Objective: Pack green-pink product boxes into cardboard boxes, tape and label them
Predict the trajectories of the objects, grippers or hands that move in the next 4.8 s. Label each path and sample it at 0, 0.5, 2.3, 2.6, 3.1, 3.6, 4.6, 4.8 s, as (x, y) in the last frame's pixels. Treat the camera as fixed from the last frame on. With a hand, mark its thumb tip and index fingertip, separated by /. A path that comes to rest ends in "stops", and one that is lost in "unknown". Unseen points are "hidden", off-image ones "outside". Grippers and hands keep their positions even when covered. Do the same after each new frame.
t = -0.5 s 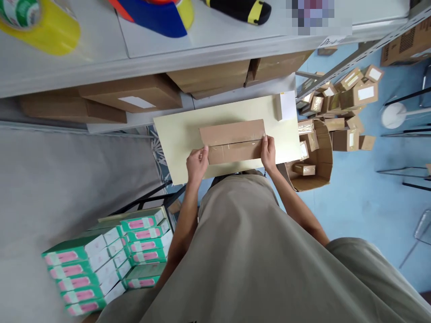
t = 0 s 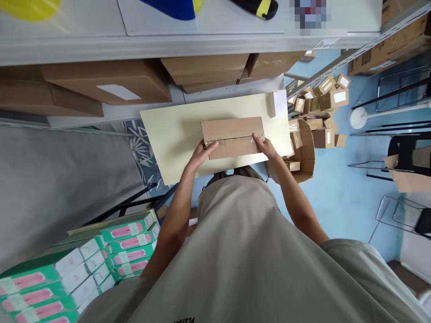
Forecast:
taped brown cardboard box: (232, 137) (236, 126) stops
white adhesive label: (280, 103) (280, 103) (281, 117) (279, 120) (301, 145) (269, 124) (219, 132) (216, 133)
left hand: (218, 142)/(217, 138) (225, 151)/(215, 147) (274, 121)/(276, 113) (271, 123)/(271, 114) (299, 119)/(290, 133) (269, 135)/(261, 140) (213, 154)/(215, 155) (210, 155)/(213, 156)
right hand: (253, 134)/(251, 138) (259, 144)/(258, 128) (287, 129)/(281, 135) (286, 134)/(280, 136) (295, 137)/(292, 139) (280, 103)/(275, 111) (228, 108)/(233, 116) (223, 110)/(228, 118)

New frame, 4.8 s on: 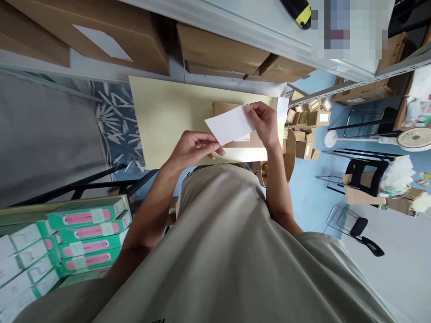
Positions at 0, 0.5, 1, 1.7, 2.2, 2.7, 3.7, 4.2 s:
white adhesive label: (230, 125) (225, 131) (216, 142) (213, 142) (254, 132) (254, 127) (258, 127) (254, 144)
left hand: (224, 146)/(222, 148) (218, 150)/(219, 153) (220, 152)/(219, 154) (222, 156)/(220, 160) (115, 121)/(106, 125) (190, 121)/(186, 121) (254, 138)/(239, 130) (247, 138)/(240, 141)
right hand: (246, 104)/(243, 112) (239, 112)/(235, 117) (227, 130)/(229, 131) (217, 159)/(216, 155) (268, 135)/(265, 137) (261, 136)/(256, 138) (267, 131)/(259, 138) (263, 140)/(259, 144)

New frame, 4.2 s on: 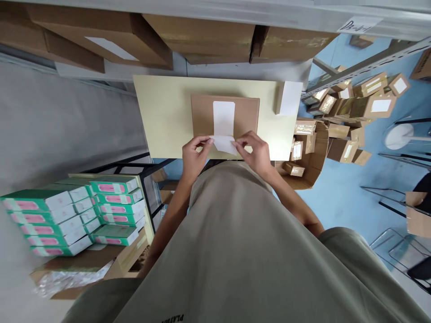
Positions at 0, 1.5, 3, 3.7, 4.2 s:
white adhesive label: (224, 144) (225, 119) (227, 116) (223, 118) (223, 118)
left hand: (213, 137)/(212, 140) (214, 117)/(215, 118) (213, 116)/(216, 118) (206, 119)/(213, 120) (196, 122)/(201, 117)
right hand: (233, 141)/(233, 145) (230, 115)/(234, 119) (214, 119)/(219, 101) (215, 112)/(229, 97) (212, 144)/(212, 126)

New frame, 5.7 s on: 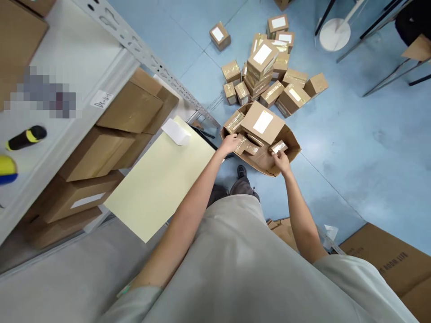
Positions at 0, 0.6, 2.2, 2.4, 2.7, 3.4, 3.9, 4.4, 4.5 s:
green and pink product box: hidden outside hidden outside outside (105, 306) (57, 262) (50, 237) (49, 236)
right hand: (270, 151)/(273, 150) (205, 193)/(208, 189) outside outside outside (121, 263)/(124, 246) (78, 214)/(94, 204) (87, 184)/(104, 178) (88, 184)/(105, 175)

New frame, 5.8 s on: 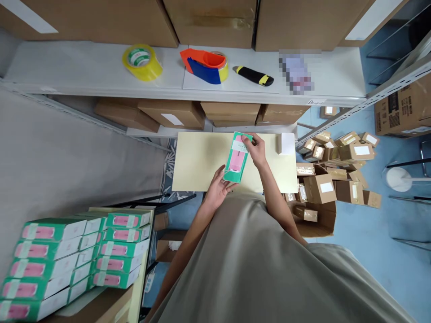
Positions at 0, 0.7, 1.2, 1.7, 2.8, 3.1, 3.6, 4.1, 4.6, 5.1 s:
green and pink product box: (238, 158) (236, 159) (235, 161) (238, 166) (231, 167) (234, 168) (234, 168) (233, 166) (225, 167) (220, 164)
left hand: (225, 172)/(225, 167) (221, 174)/(225, 173) (226, 181)/(223, 176) (228, 185)/(224, 178) (222, 188)/(221, 183) (221, 186)/(221, 186) (221, 184)/(227, 184) (224, 187)/(222, 182) (213, 184)/(223, 183) (198, 167)/(209, 174)
right hand: (243, 135)/(243, 138) (245, 141)/(243, 138) (244, 143)/(241, 143) (239, 149)/(240, 149) (239, 151)/(235, 152) (238, 151)/(236, 152) (243, 149)/(240, 153) (236, 150)/(236, 150) (236, 164)/(229, 149) (225, 182)/(226, 168)

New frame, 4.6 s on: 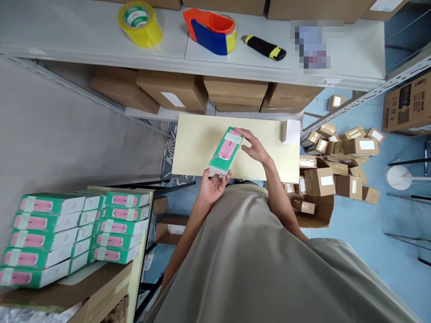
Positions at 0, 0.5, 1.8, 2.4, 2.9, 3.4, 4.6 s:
green and pink product box: (226, 152) (221, 148) (217, 149) (203, 141) (191, 133) stops
left hand: (214, 166)/(223, 166) (198, 146)/(209, 155) (209, 143)/(207, 139) (175, 187)/(178, 184) (124, 245)/(138, 233) outside outside
right hand: (238, 147)/(232, 130) (225, 165)/(227, 152) (218, 158)/(226, 152) unknown

